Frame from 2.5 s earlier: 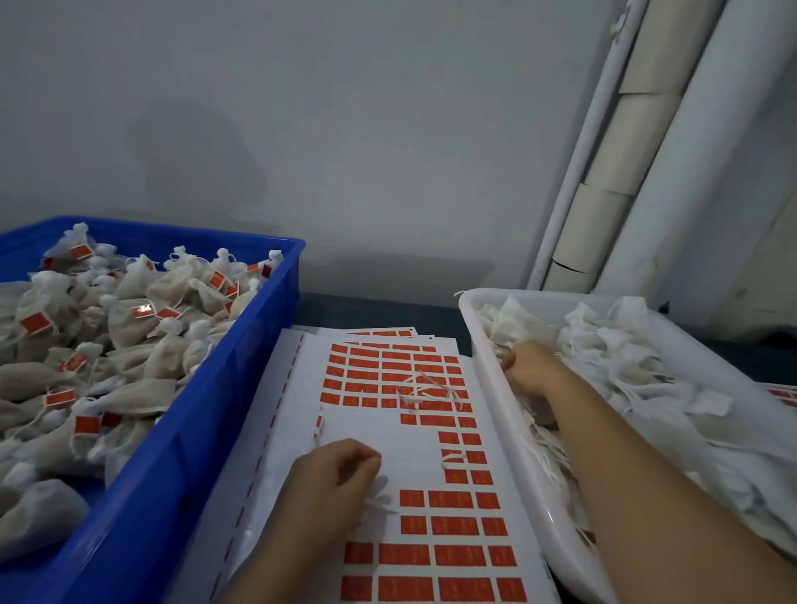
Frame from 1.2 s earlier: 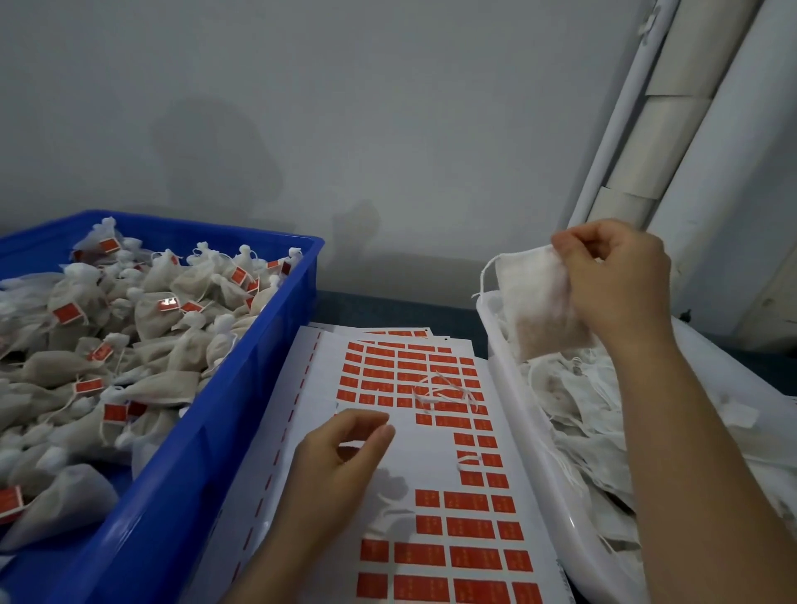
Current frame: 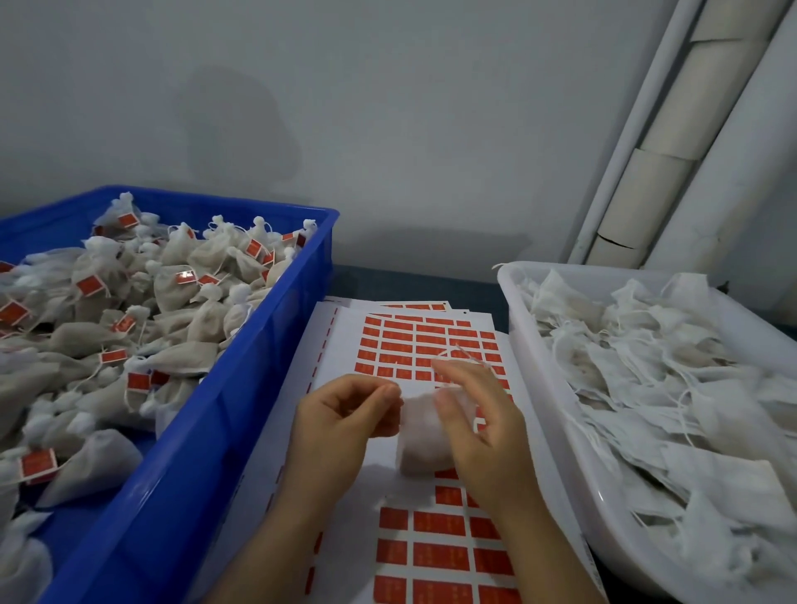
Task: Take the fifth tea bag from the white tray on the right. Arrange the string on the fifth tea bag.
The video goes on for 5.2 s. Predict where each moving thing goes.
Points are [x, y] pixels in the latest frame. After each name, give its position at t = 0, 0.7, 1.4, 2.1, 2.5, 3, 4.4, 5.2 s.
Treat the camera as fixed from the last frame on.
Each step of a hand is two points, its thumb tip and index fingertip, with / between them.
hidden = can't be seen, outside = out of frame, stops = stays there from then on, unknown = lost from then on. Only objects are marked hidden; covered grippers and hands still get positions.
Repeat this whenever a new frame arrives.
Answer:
white drawstring tea bag: [427, 432] [429, 450] [400, 455] [400, 457] [404, 442] [409, 437] [407, 436] [399, 458]
left hand: [392, 387]/[399, 385] [357, 364]/[368, 362] [410, 401]/[410, 372] [421, 412]/[419, 418] [400, 393]/[404, 399] [401, 437]/[414, 438] [407, 416]/[407, 398] [420, 419]/[420, 406]
right hand: [419, 388]/[422, 368] [424, 395]/[422, 382] [410, 402]/[406, 395] [456, 389]/[437, 384] [443, 404]/[426, 404] [415, 412]/[401, 405] [418, 406]/[416, 405] [413, 409]/[412, 407]

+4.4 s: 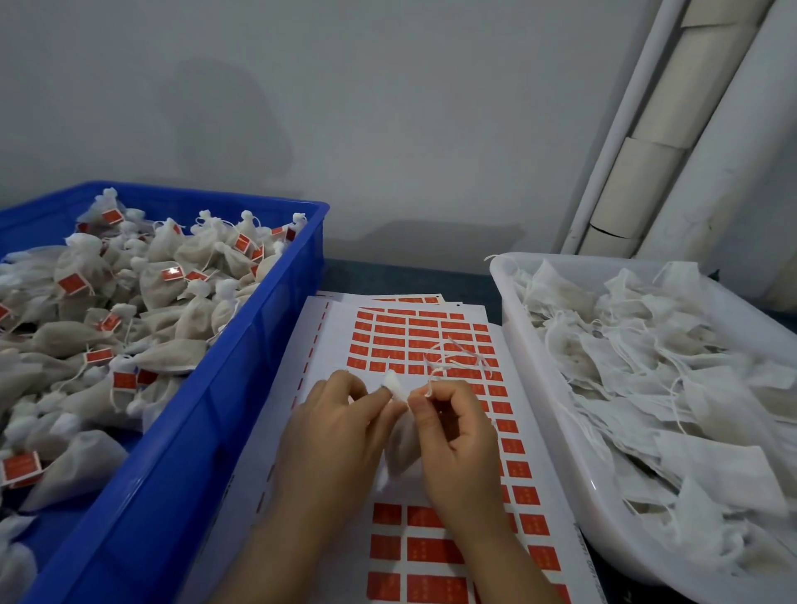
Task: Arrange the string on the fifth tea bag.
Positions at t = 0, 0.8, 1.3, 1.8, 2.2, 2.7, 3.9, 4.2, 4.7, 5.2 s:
white drawstring tea bag: [400, 430] [392, 452] [391, 450] [393, 452] [396, 452] [391, 440] [394, 450] [395, 450] [396, 454] [393, 463]
left hand: [400, 409]/[400, 391] [412, 411]/[413, 399] [399, 396]/[413, 399] [403, 399]/[419, 404] [406, 400]/[426, 392] [403, 398]/[421, 386] [407, 397]/[431, 381] [402, 396]/[431, 381] [418, 413]/[415, 406] [406, 407]/[407, 416]
right hand: [410, 399]/[408, 397] [405, 402]/[404, 400] [409, 405]/[396, 398] [413, 396]/[411, 392] [417, 401]/[403, 380] [405, 393]/[411, 396] [405, 395]/[401, 397] [408, 401]/[399, 395] [416, 400]/[413, 415] [405, 405]/[396, 408]

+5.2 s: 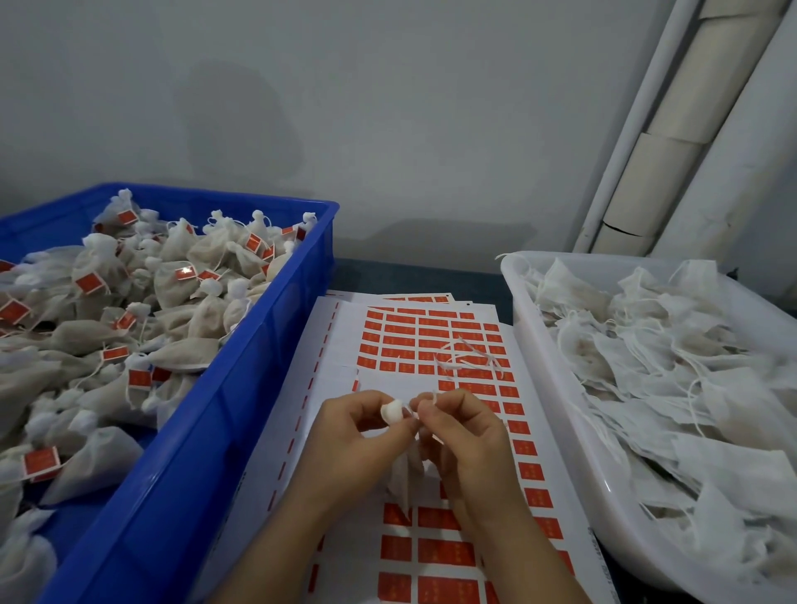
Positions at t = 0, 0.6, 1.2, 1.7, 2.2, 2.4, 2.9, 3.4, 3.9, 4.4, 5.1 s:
white drawstring tea bag: [403, 463] [402, 450] [403, 460] [404, 460] [412, 444] [406, 449] [396, 460] [401, 463] [410, 461] [399, 455] [413, 465]
left hand: [416, 407]/[417, 416] [408, 400]/[421, 402] [408, 396]/[415, 401] [398, 402]/[406, 402] [409, 402]/[416, 406] [397, 401]/[411, 419] [395, 401]/[412, 417] [399, 403]/[407, 413] [406, 409]/[425, 417] [398, 397]/[409, 396] [418, 415]/[419, 428]
right hand: [416, 405]/[406, 408] [419, 409]/[418, 385] [400, 411]/[413, 400] [402, 411]/[416, 405] [409, 407]/[418, 406] [407, 411]/[410, 408] [389, 418]/[398, 401] [409, 413]/[413, 408] [446, 389]/[444, 382] [408, 418]/[410, 390] [420, 411]/[417, 401]

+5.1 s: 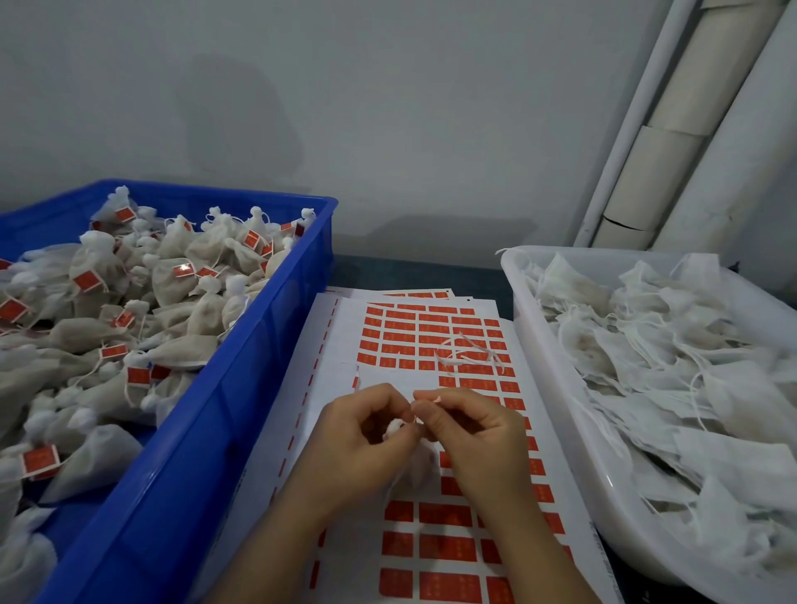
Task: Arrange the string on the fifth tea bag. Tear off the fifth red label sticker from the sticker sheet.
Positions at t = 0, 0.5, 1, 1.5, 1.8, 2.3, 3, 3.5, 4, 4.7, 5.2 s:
white drawstring tea bag: [413, 461] [420, 474] [435, 485] [446, 495] [446, 508] [445, 513] [444, 514] [431, 484] [423, 470] [396, 455] [355, 427]
left hand: [419, 411]/[419, 424] [416, 410]/[424, 413] [420, 440]/[429, 451] [440, 466]/[434, 459] [431, 474]/[431, 459] [423, 474]/[428, 467] [420, 468]/[425, 463] [418, 430]/[424, 437] [412, 426]/[416, 436] [405, 427]/[407, 429] [356, 370]/[364, 376]
right hand: [420, 406]/[418, 397] [429, 395]/[414, 394] [434, 394]/[430, 401] [424, 391]/[423, 406] [416, 398]/[418, 417] [414, 401]/[416, 418] [413, 400]/[414, 415] [442, 388]/[436, 394] [467, 378]/[458, 390] [458, 369]/[438, 383] [497, 363]/[490, 368]

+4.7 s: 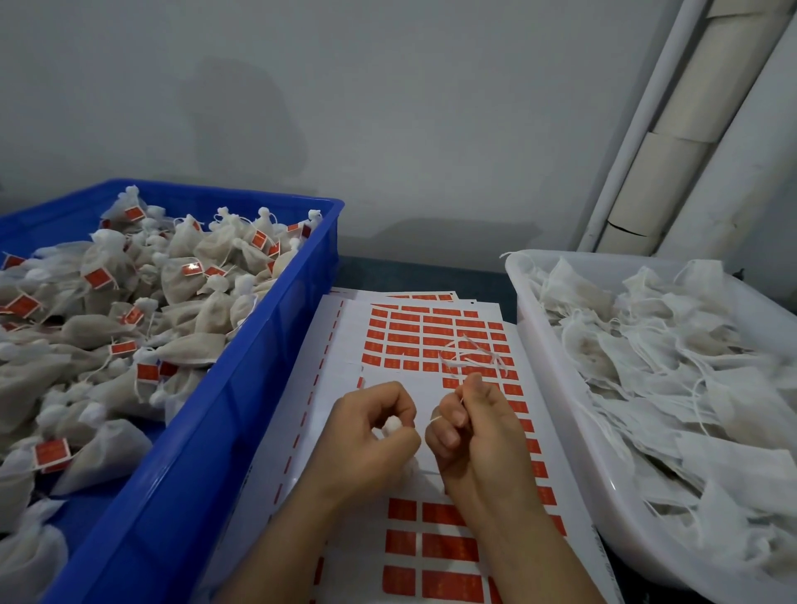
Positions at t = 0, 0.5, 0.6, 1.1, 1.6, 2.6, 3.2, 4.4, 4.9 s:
white drawstring tea bag: [401, 455] [360, 427] [362, 429] [365, 432] [366, 433] [366, 435] [367, 435] [386, 459] [389, 459]
left hand: [410, 427]/[412, 430] [362, 371]/[370, 377] [363, 371]/[371, 378] [362, 374]/[372, 383] [361, 375]/[371, 384] [361, 375]/[371, 384] [361, 377]/[373, 386] [386, 410]/[388, 411] [386, 413]/[383, 413]
right hand: [463, 371]/[443, 384] [501, 366]/[494, 371] [487, 382]/[489, 379] [445, 441]/[433, 444] [442, 445]/[439, 441] [444, 446]/[444, 445] [441, 449]/[440, 444] [450, 443]/[452, 444] [455, 435]/[456, 438]

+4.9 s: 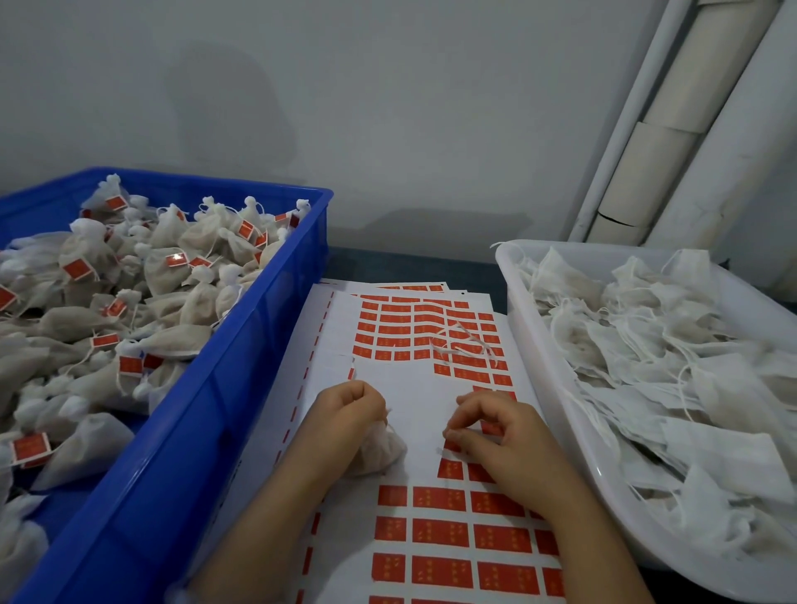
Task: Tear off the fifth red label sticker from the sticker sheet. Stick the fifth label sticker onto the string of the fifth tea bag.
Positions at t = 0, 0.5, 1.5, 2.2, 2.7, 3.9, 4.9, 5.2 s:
white drawstring tea bag: [379, 448] [380, 447] [382, 450] [426, 434] [426, 443] [374, 459] [397, 445] [395, 454]
red label sticker: [455, 443] [460, 439] [480, 411] [466, 408] [463, 411] [431, 390] [434, 388] [437, 382]
left hand: [376, 404]/[372, 404] [384, 405]/[379, 417] [381, 405]/[381, 419] [465, 406]/[458, 402] [467, 409]/[462, 418] [377, 394]/[409, 381] [393, 395]/[413, 391] [403, 406]/[414, 384]
right hand: [444, 424]/[445, 427] [453, 415]/[459, 394] [484, 383]/[481, 372] [468, 397]/[465, 386] [466, 399]/[464, 387] [429, 377]/[430, 377] [441, 394]/[428, 384] [439, 393]/[434, 371]

